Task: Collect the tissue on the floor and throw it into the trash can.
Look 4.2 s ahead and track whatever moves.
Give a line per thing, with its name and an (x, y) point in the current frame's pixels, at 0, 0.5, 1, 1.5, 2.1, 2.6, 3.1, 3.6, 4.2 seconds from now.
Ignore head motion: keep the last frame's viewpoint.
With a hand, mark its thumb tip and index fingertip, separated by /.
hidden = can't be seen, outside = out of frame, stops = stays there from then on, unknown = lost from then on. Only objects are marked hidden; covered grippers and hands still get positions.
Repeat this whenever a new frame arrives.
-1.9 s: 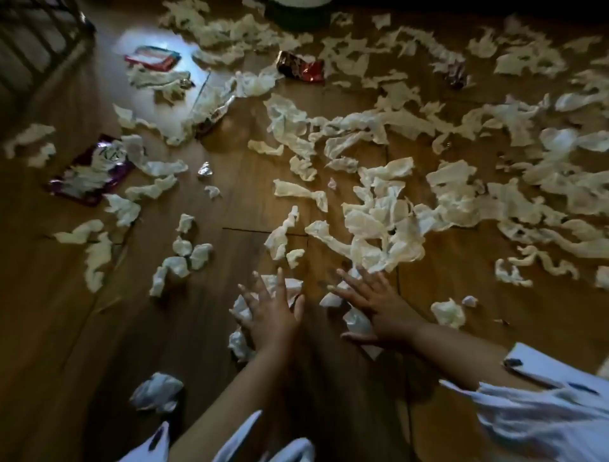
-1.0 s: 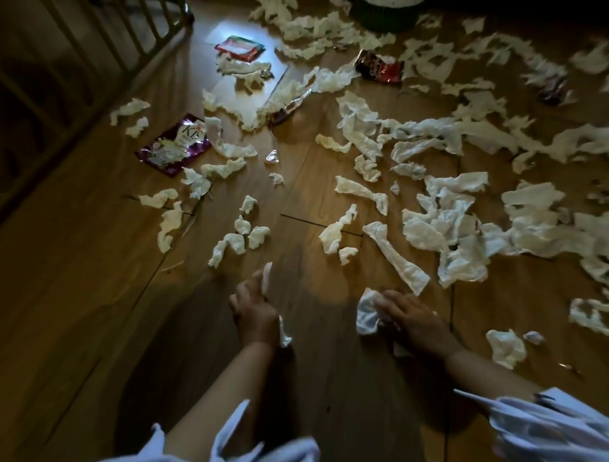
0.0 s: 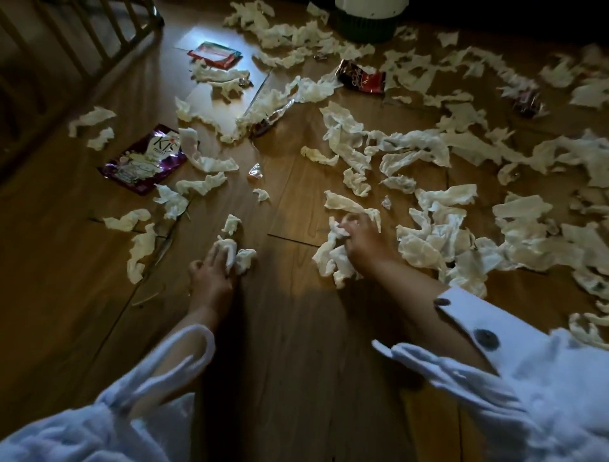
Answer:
bunch of crumpled white tissues: (226, 255) (237, 250) (304, 292) (450, 297) (450, 308) (438, 346) (421, 344) (384, 322) (377, 275)
bunch of crumpled white tissues: (341, 250) (335, 298) (426, 315) (504, 393) (602, 347) (540, 354) (511, 345) (468, 327) (444, 301)
left hand: (234, 267)/(225, 242) (257, 254)/(238, 216) (308, 302)/(304, 280) (471, 286)/(464, 294) (477, 324)/(474, 307) (447, 341)/(433, 329) (430, 356)/(427, 322) (396, 333)/(389, 300) (393, 262)/(384, 279)
right hand: (346, 235)/(338, 220) (334, 310)/(324, 278) (409, 304)/(417, 314) (488, 386)/(480, 359) (595, 334)/(596, 333) (517, 345)/(531, 324) (496, 333)/(497, 330) (456, 336)/(456, 331) (428, 291)/(431, 286)

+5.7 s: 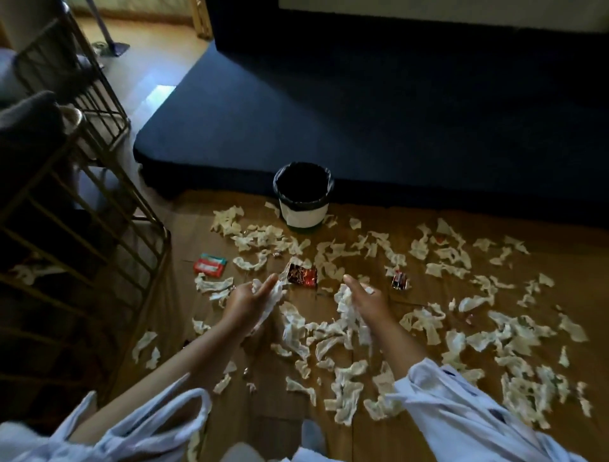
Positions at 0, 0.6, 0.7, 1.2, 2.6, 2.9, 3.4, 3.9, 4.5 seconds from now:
bunch of crumpled white tissues: (270, 295) (276, 185) (280, 173) (297, 171) hidden hidden hidden hidden hidden
bunch of crumpled white tissues: (350, 305) (328, 201) (325, 188) (317, 170) hidden hidden hidden hidden hidden
left hand: (276, 274)/(268, 298) (282, 168)/(277, 185) (286, 157)/(282, 174) (298, 157)/(297, 168) (316, 217)/(314, 223) (353, 296)/(347, 299) (394, 439)/(384, 426) outside (384, 450)/(383, 437)
right hand: (344, 276)/(344, 286) (329, 178)/(327, 192) (325, 168)/(321, 180) (316, 157)/(314, 163) (348, 231)/(344, 231) (386, 312)/(381, 310) outside outside (403, 448)/(403, 439)

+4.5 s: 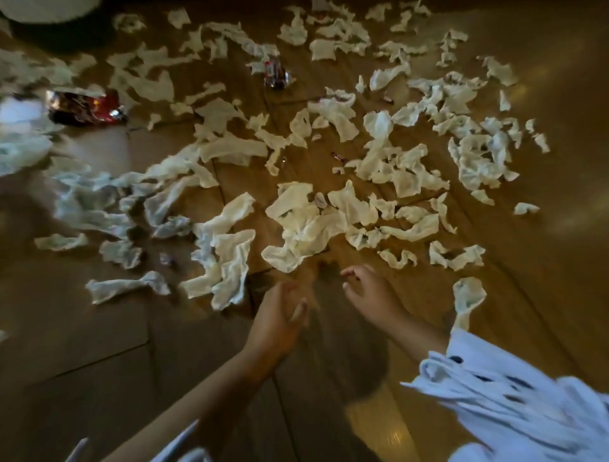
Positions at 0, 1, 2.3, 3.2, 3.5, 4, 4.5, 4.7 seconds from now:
bunch of torn white tissues: (301, 238) (317, 270) (258, 277) (170, 278) (204, 274) (226, 246) (162, 252) outside
wad of torn white tissues: (466, 299) (449, 254) (358, 254) (285, 202) (275, 258) (280, 263) (229, 210) hidden
left hand: (306, 299)/(301, 280) (325, 290)/(321, 283) (266, 291)/(258, 275) (178, 283)/(171, 289) (212, 284)/(199, 253) (236, 249)/(233, 228) (105, 196)/(147, 252) unknown
right hand: (344, 282)/(340, 271) (428, 255)/(435, 246) (346, 256)/(355, 249) (280, 206)/(291, 177) (269, 271)/(278, 260) (277, 265)/(279, 252) (230, 198)/(247, 228) outside

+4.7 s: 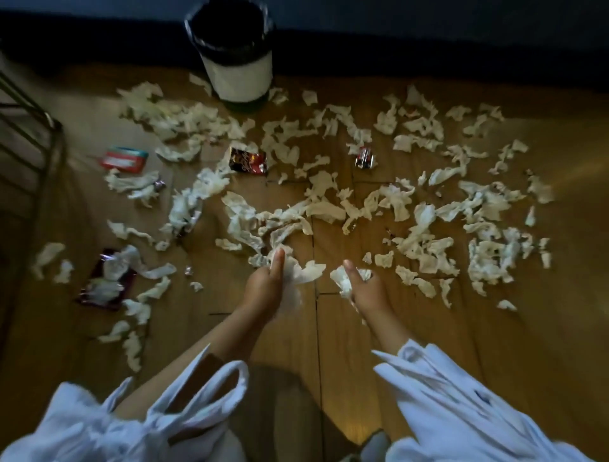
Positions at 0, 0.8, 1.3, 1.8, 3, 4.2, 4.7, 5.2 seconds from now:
bunch of torn white tissues: (293, 276) (175, 59) outside outside hidden hidden hidden hidden
wad of torn white tissues: (346, 280) (294, 50) outside outside hidden hidden hidden hidden
left hand: (283, 248)/(294, 278) outside/(185, 47) outside outside outside (480, 118)/(465, 124) (606, 115)/(585, 127) (600, 186)/(559, 185)
right hand: (342, 261)/(347, 285) outside/(291, 69) outside outside outside (530, 169)/(512, 173) outside outside

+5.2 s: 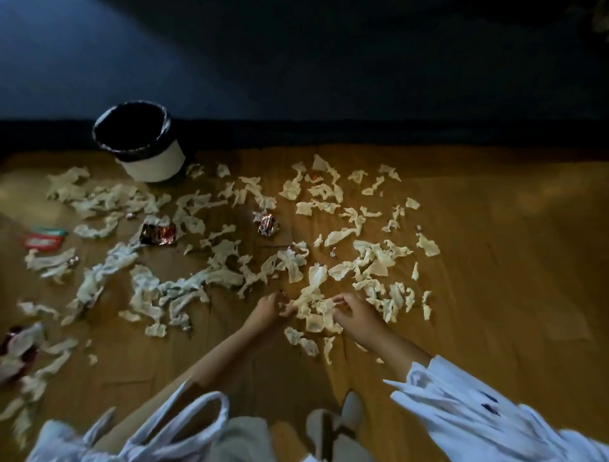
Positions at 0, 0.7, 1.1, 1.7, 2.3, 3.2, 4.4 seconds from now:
wad of white tissue scraps: (324, 314) (324, 314) (324, 316) (321, 341) (353, 325) (328, 315) (352, 331)
left hand: (300, 311)/(291, 303) (279, 306)/(263, 300) (321, 334)/(297, 315) (285, 313)/(279, 310) (295, 307)/(293, 297) (308, 339)/(309, 323) (305, 321)/(303, 312)
right hand: (333, 307)/(331, 297) (331, 312)/(330, 308) (321, 319)/(322, 304) (320, 352)/(319, 332) (356, 322)/(356, 314) (320, 319)/(322, 311) (351, 326)/(352, 317)

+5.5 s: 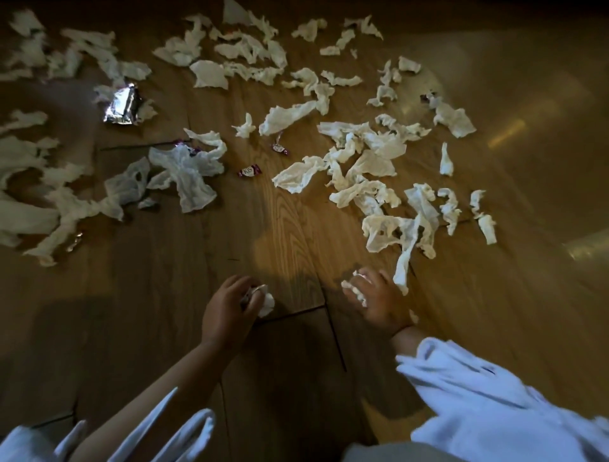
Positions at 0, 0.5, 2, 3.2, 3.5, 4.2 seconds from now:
bunch of white tissue scraps: (261, 301) (258, 316) (251, 310) hidden hidden hidden
wad of white tissue scraps: (358, 290) (347, 268) (303, 294) hidden hidden hidden
left hand: (262, 289)/(264, 284) (264, 327)/(260, 309) (259, 311)/(262, 297) unknown
right hand: (343, 287)/(351, 284) (337, 273)/(345, 259) (287, 296)/(296, 275) unknown

